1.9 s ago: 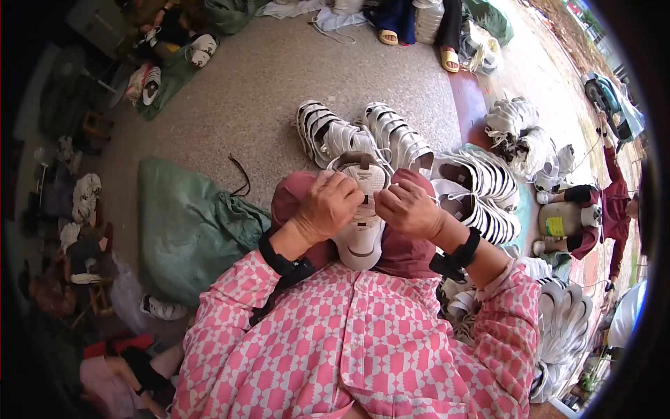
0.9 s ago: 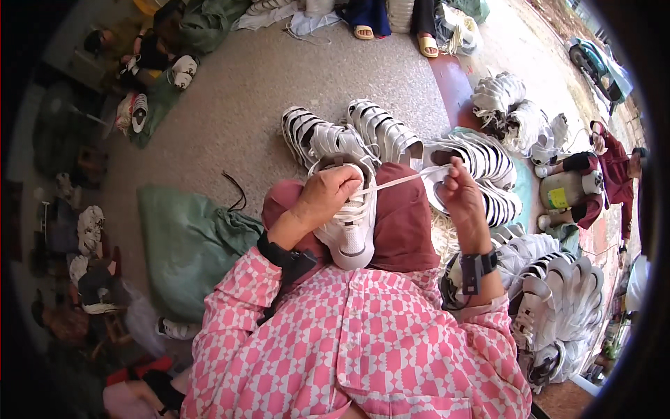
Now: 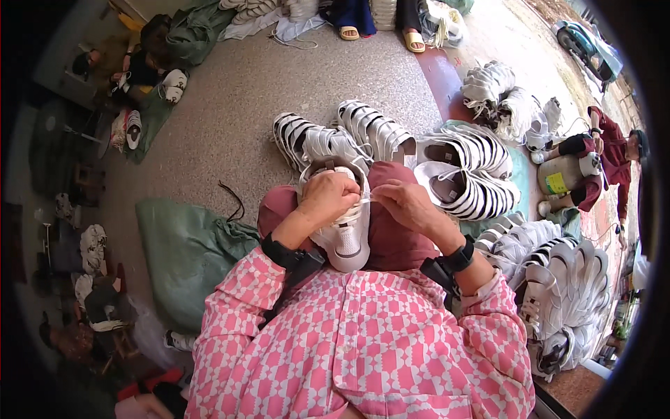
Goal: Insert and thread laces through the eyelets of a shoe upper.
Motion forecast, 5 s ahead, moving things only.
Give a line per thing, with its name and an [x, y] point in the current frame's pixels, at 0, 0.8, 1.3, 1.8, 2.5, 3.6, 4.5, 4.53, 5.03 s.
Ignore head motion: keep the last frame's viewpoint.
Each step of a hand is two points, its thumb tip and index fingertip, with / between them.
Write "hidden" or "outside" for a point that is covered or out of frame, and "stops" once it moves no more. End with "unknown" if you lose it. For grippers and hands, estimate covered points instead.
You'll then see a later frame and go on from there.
white shoelace: [361, 203] [363, 205] [354, 206] [312, 185] [348, 198] [346, 203] [344, 195] [344, 194] [338, 200]
left hand: [356, 199]/[354, 193] [355, 199]/[355, 191] [342, 188]/[340, 187] [216, 168]/[210, 159] [338, 189]/[326, 183] [348, 169]/[333, 174] [325, 155]/[326, 160] [322, 153]/[325, 158] [295, 193]/[293, 187]
right hand: [384, 197]/[379, 194] [375, 193]/[375, 197] [377, 193]/[361, 183] [376, 184]/[364, 175] [374, 196]/[378, 194] [377, 196]/[374, 192] [372, 199]/[376, 196] [373, 199]/[378, 196] [353, 179]/[353, 172]

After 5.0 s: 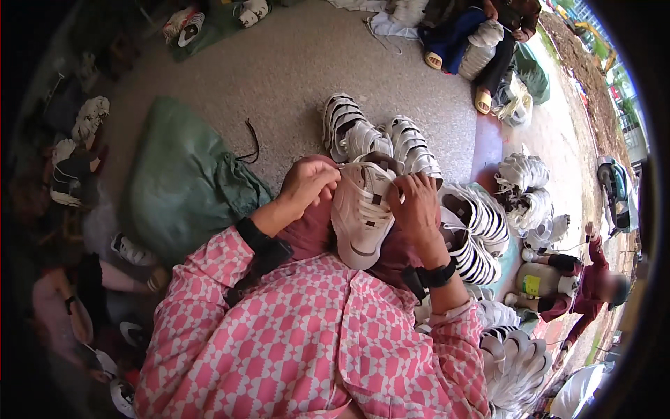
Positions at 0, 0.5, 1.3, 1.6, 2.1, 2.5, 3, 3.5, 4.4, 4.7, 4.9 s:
white shoelace: [371, 199] [389, 205] [383, 205] [367, 193] [354, 184] [330, 203] [364, 206] [352, 205] [333, 187] [354, 201] [366, 205]
left hand: [336, 171]/[335, 165] [353, 181]/[354, 171] [346, 183]/[343, 181] [347, 180]/[347, 177] [306, 136]/[314, 127] [188, 145]/[196, 131] [359, 210]/[359, 194] [320, 213]/[318, 226] [211, 138]/[223, 132] [320, 171]/[327, 175] [350, 191]/[352, 191]
right hand: [394, 189]/[397, 182] [487, 228]/[486, 221] [425, 211]/[423, 206] [375, 204]/[378, 193] [373, 205]/[375, 197] [372, 207]/[373, 201] [372, 202]/[373, 197] [376, 195]/[374, 192] [376, 190]/[374, 185] [374, 194]/[372, 189] [374, 196]/[372, 188]

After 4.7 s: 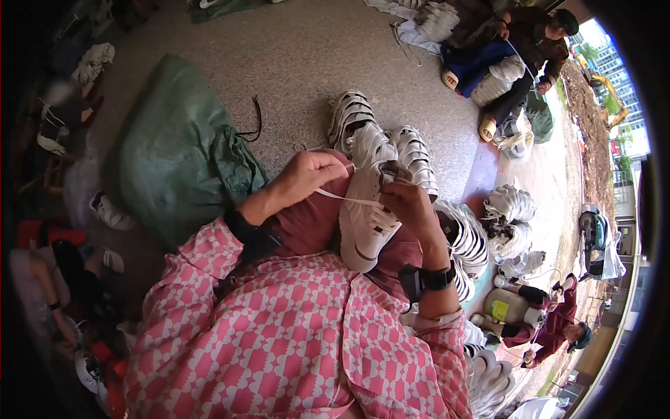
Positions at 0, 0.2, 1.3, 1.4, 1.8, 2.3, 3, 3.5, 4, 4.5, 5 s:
white shoelace: [364, 203] [375, 209] [378, 211] [380, 213] [398, 208] [401, 211] [380, 210] [386, 212] [401, 201] [384, 207] [385, 201]
left hand: [340, 167]/[344, 173] [363, 193]/[363, 193] [375, 198]/[395, 177] [372, 206]/[397, 185] [382, 220]/[392, 193] [370, 221]/[372, 206] [365, 206]/[382, 187] [379, 199]/[378, 182] [389, 194]/[386, 177] [370, 198]/[375, 184] [370, 206]/[374, 199]
right hand: [384, 200]/[382, 194] [383, 202]/[382, 194] [383, 204]/[384, 197] [384, 202]/[385, 196] [440, 171]/[427, 168] [474, 183]/[472, 181] [404, 211]/[397, 225] [411, 199]/[403, 203] [429, 159]/[436, 133] [399, 216]/[399, 210] [397, 224]/[398, 219]

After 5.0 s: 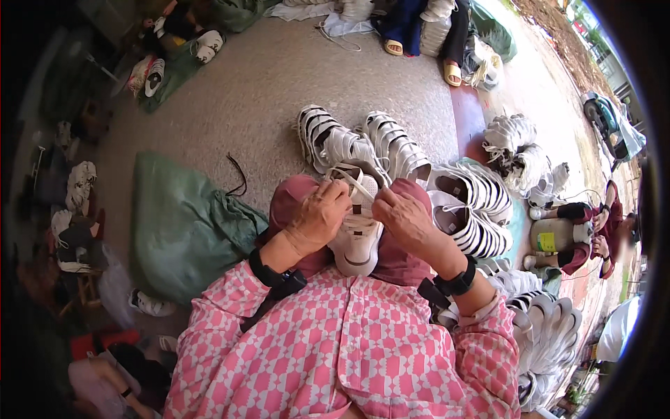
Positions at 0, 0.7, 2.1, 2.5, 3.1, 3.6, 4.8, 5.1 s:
left hand: [347, 211]/[347, 205] [336, 225]/[338, 214] [346, 198]/[337, 191] [351, 187]/[350, 178] [373, 158]/[388, 138] [321, 187]/[332, 191] [292, 189]/[305, 197] [254, 186]/[265, 183]
right hand: [381, 216]/[380, 212] [377, 214]/[376, 208] [375, 198]/[381, 191] [380, 189]/[380, 183] [345, 196]/[343, 189] [380, 151]/[368, 165] [424, 171]/[413, 171] [441, 170]/[431, 167]

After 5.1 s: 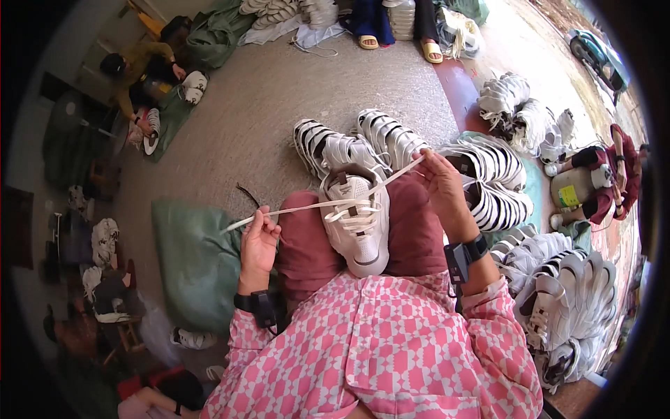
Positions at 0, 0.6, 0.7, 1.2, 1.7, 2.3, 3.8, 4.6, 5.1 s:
white shoelace: [349, 203] [349, 213] [351, 214] [355, 213] [358, 210] [350, 213] [361, 209] stops
left hand: [256, 211]/[266, 207] [292, 208]/[297, 211] [300, 208]/[304, 211] [322, 211]/[323, 213] [329, 206]/[331, 210] [334, 208]/[334, 191] [347, 213]/[339, 205] [325, 207]/[325, 203] [343, 195]/[342, 190]
right hand: [430, 152]/[420, 151] [388, 195]/[387, 205] [387, 195]/[387, 205] [386, 190]/[387, 203] [392, 188]/[394, 200] [367, 186]/[364, 182] [372, 162]/[370, 171] [394, 156]/[386, 160] [379, 190]/[370, 183]

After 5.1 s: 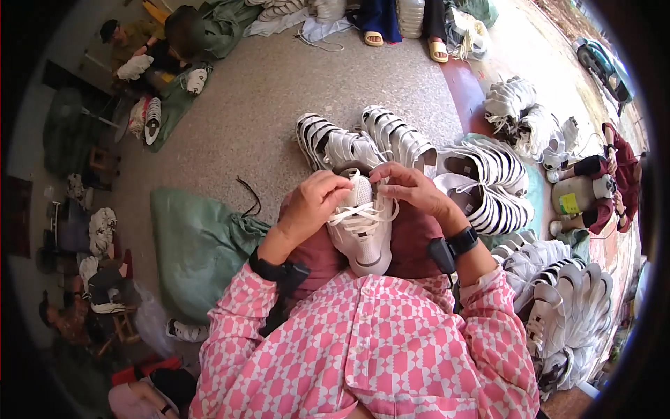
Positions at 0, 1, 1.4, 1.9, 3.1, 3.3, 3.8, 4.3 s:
left hand: [347, 193]/[346, 187] [329, 175]/[323, 173] [339, 184]/[340, 176] [351, 190]/[348, 185] [351, 183]/[343, 179] [350, 183]/[342, 179] [347, 177]/[340, 175] [341, 224]/[347, 204]
right hand: [383, 189]/[375, 181] [392, 180]/[385, 186] [383, 220]/[381, 211] [391, 199]/[388, 191] [398, 186]/[390, 185] [400, 194]/[387, 196] [402, 192]/[397, 182] [400, 200]/[397, 197]

